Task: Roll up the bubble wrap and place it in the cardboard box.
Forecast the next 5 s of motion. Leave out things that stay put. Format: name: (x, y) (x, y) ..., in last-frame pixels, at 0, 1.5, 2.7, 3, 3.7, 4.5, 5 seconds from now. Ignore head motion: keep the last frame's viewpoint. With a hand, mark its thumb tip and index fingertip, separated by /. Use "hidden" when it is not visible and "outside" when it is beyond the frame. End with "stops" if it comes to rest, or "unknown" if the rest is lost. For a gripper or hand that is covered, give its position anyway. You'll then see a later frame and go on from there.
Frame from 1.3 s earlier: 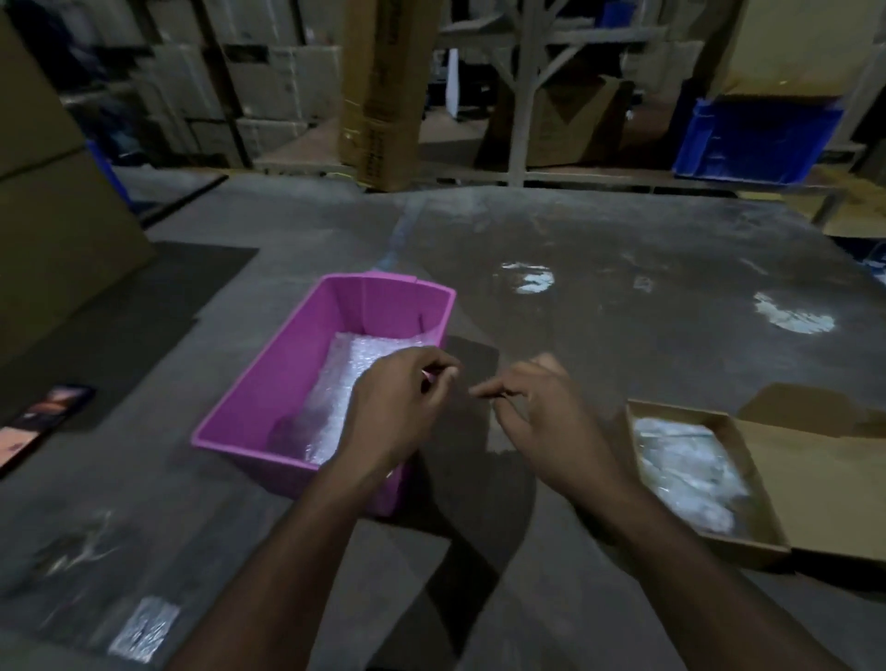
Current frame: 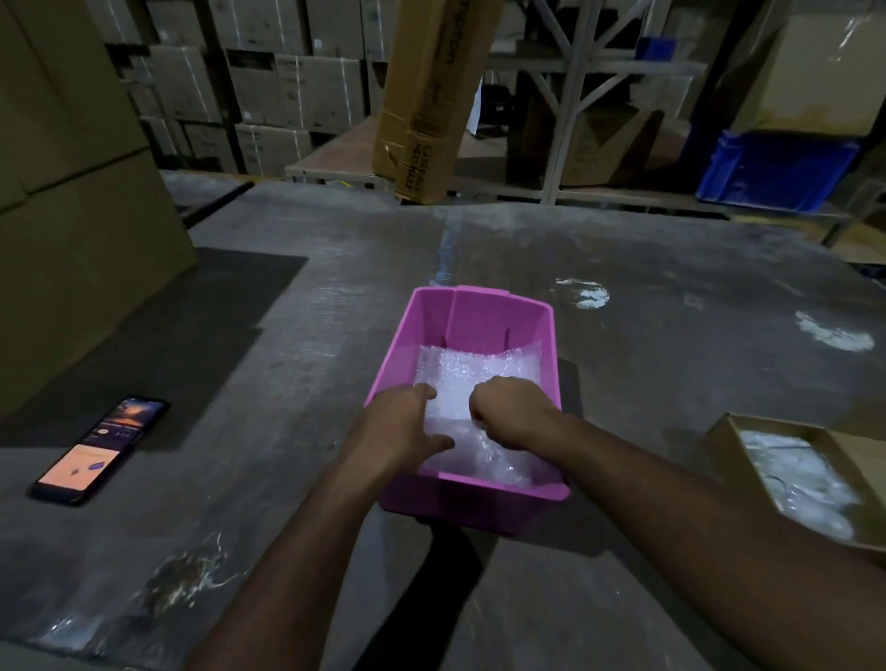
clear bubble wrap sheet: (471, 412) (810, 461) (837, 520) (836, 512) (834, 515) (835, 483) (825, 469)
left hand: (453, 436)/(431, 383) (776, 401)/(695, 291) (755, 408)/(750, 402) (737, 412)/(732, 396) (725, 415)/(716, 402) (728, 413)/(724, 382) (720, 397)/(735, 393)
right hand: (501, 414)/(492, 422) (882, 397)/(855, 380) outside outside/(877, 436) (870, 436)/(876, 424) (872, 452)/(866, 418) (875, 426)/(878, 424)

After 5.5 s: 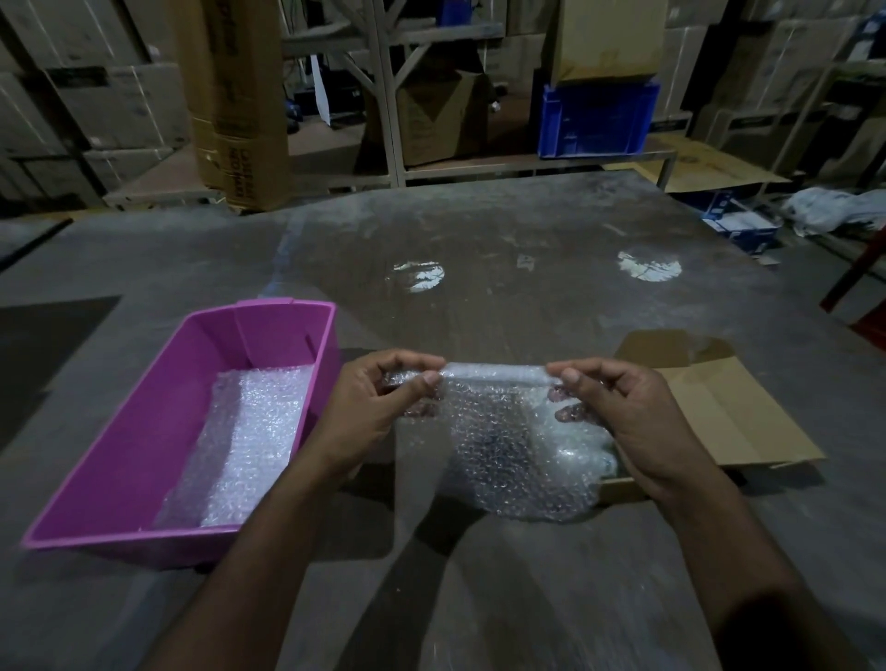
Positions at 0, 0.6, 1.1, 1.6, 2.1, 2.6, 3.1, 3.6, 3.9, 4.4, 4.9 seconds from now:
clear bubble wrap sheet: (505, 432) (507, 427) (504, 430) (508, 420) (513, 405) (522, 397) (513, 390) (520, 396) stops
left hand: (435, 379)/(439, 358) (429, 372)/(448, 354) (445, 390)/(444, 344) (438, 366)/(450, 353) (458, 357)/(463, 326) (461, 349)/(471, 332) (464, 369)/(460, 321) (453, 373)/(454, 365) (468, 373)/(470, 359) (476, 387)/(472, 335) (484, 386)/(479, 362)
right hand: (566, 380)/(552, 370) (570, 377)/(558, 365) (549, 389)/(552, 356) (560, 364)/(545, 342) (577, 364)/(567, 335) (585, 356)/(579, 339) (565, 375)/(566, 340) (576, 376)/(568, 356) (574, 381)/(577, 341) (568, 407)/(562, 380) (562, 413)/(564, 394)

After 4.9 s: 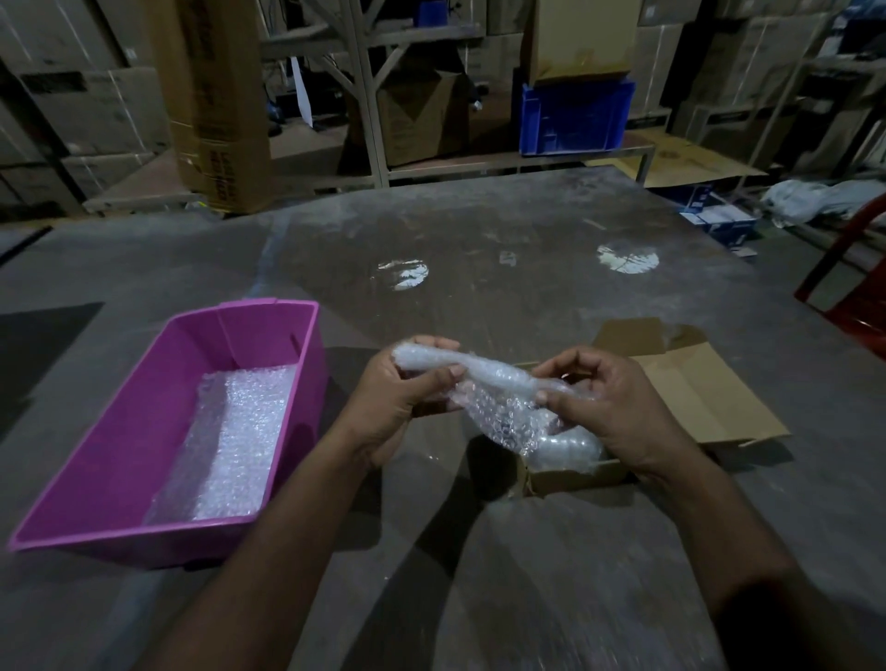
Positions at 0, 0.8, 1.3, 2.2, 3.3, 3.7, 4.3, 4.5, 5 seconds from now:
clear bubble wrap sheet: (496, 387) (537, 397) (569, 391) (617, 386) (588, 444) (591, 445) (609, 436) stops
left hand: (460, 375)/(456, 352) (516, 379)/(514, 339) (574, 382)/(561, 338) (570, 435)/(566, 424) (541, 462)/(550, 459) (552, 448)/(562, 442) (575, 460)/(599, 439) (572, 468)/(603, 433) (576, 462)/(611, 435)
right hand: (536, 398)/(537, 380) (560, 403)/(556, 372) (567, 400)/(584, 388) (618, 391)/(620, 373) (595, 446)/(623, 434) (608, 434)/(626, 422) (605, 413)/(619, 386) (609, 412)/(616, 378) (606, 413)/(604, 404)

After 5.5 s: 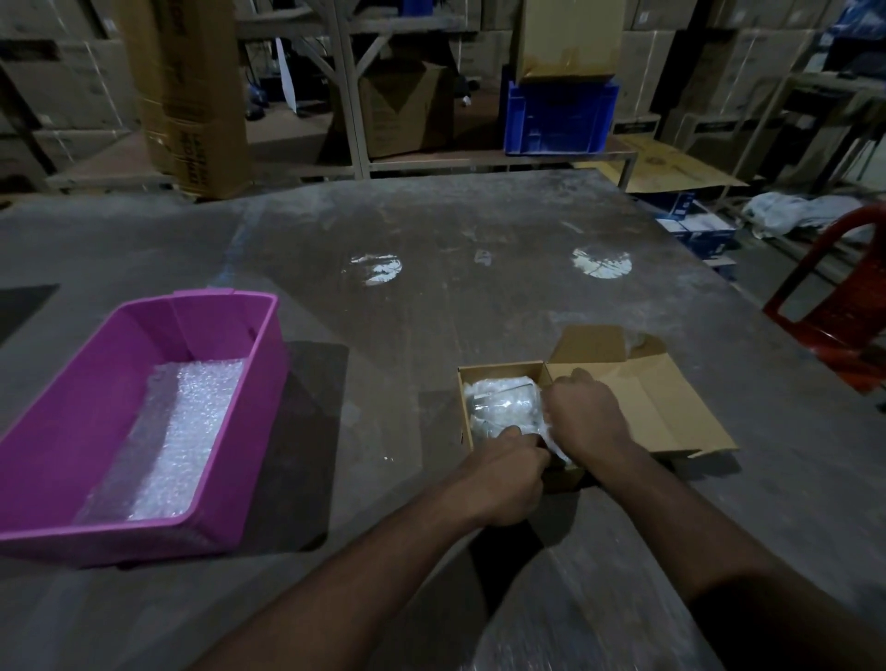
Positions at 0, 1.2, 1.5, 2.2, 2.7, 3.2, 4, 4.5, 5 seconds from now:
clear bubble wrap sheet: (551, 443) (544, 445) (543, 456) (535, 461) (552, 454) stops
left hand: (531, 468)/(539, 462) (527, 480)/(538, 468) (510, 466)/(514, 465) (500, 431)/(503, 416) (472, 397)/(480, 399) (480, 413)/(477, 379) (476, 410)/(482, 372) (350, 377)/(354, 372) (82, 429)/(80, 416)
right hand: (563, 441)/(561, 425) (554, 442)/(548, 433) (584, 462)/(564, 460) (570, 447)/(555, 438) (560, 386)/(543, 385) (538, 390)/(527, 366) (569, 407)/(553, 356) (437, 402)/(407, 372) (146, 443)/(133, 431)

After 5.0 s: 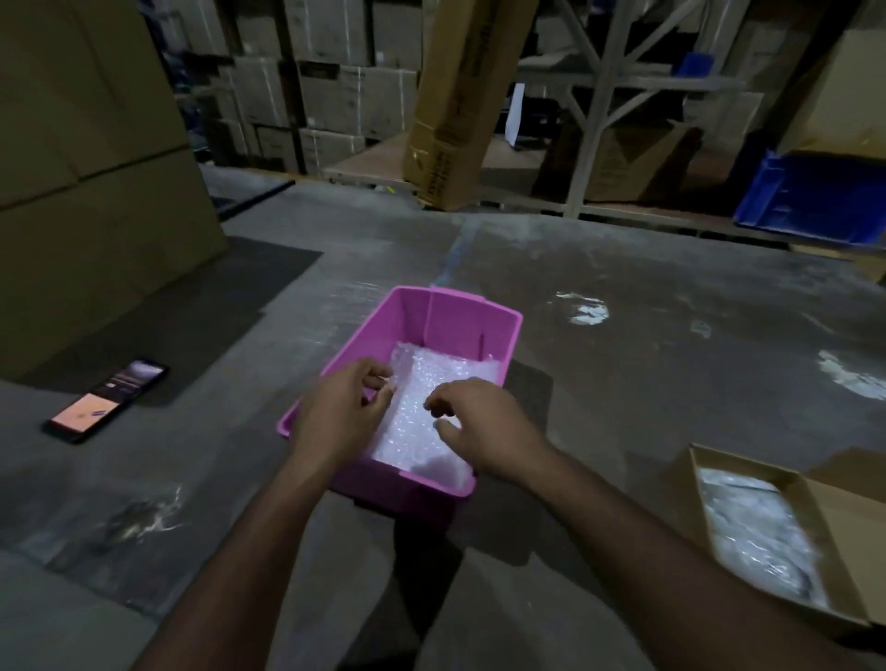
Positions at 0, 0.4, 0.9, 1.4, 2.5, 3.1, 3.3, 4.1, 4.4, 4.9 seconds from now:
clear bubble wrap sheet: (429, 408) (433, 401) (425, 403) (411, 364) (669, 452) (705, 535) (740, 553) (688, 556) (662, 545) (671, 542)
left hand: (391, 385)/(389, 374) (375, 405)/(374, 382) (379, 413)/(377, 375) (394, 354)/(387, 317) (668, 385)/(686, 400) (732, 508)/(753, 484) (751, 489)/(756, 464) (652, 489)/(643, 441) (625, 459)/(633, 450) (625, 445)/(658, 444)
right hand: (437, 415)/(424, 400) (418, 445)/(420, 435) (442, 431)/(434, 434) (435, 364)/(429, 373) (779, 463)/(761, 434) (851, 515)/(845, 500) outside (763, 525)/(787, 484) (745, 511)/(770, 510) (779, 499)/(758, 478)

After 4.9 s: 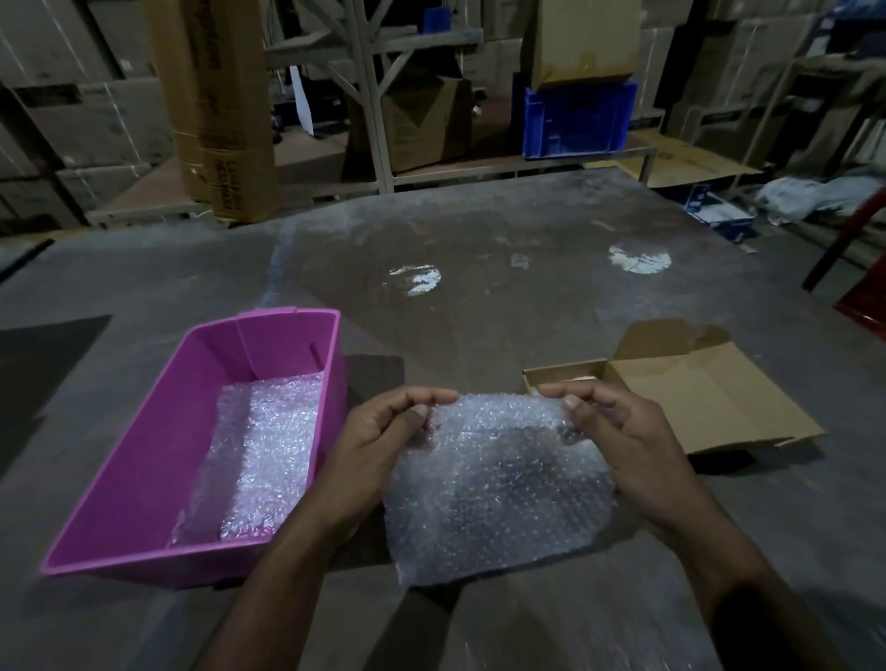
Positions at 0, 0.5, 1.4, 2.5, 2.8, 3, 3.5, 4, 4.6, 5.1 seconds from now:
clear bubble wrap sheet: (496, 481) (495, 478) (485, 462) (483, 455) (486, 451) (481, 448) (475, 436) (475, 428) (473, 433) (473, 424)
left hand: (431, 411)/(455, 398) (446, 418)/(440, 414) (445, 427)/(441, 421) (442, 423)/(435, 418) (413, 415)/(406, 402) (401, 411)/(429, 408) (428, 417)/(427, 404) (408, 395)/(424, 371) (438, 416)/(429, 411) (391, 412)/(429, 398)
right hand: (563, 402)/(543, 392) (551, 394)/(544, 420) (531, 426)/(523, 395) (532, 411)/(517, 406) (546, 408)/(522, 388) (537, 410)/(516, 396) (535, 404)/(520, 401) (550, 390)/(527, 387) (529, 402)/(526, 396) (539, 390)/(521, 386)

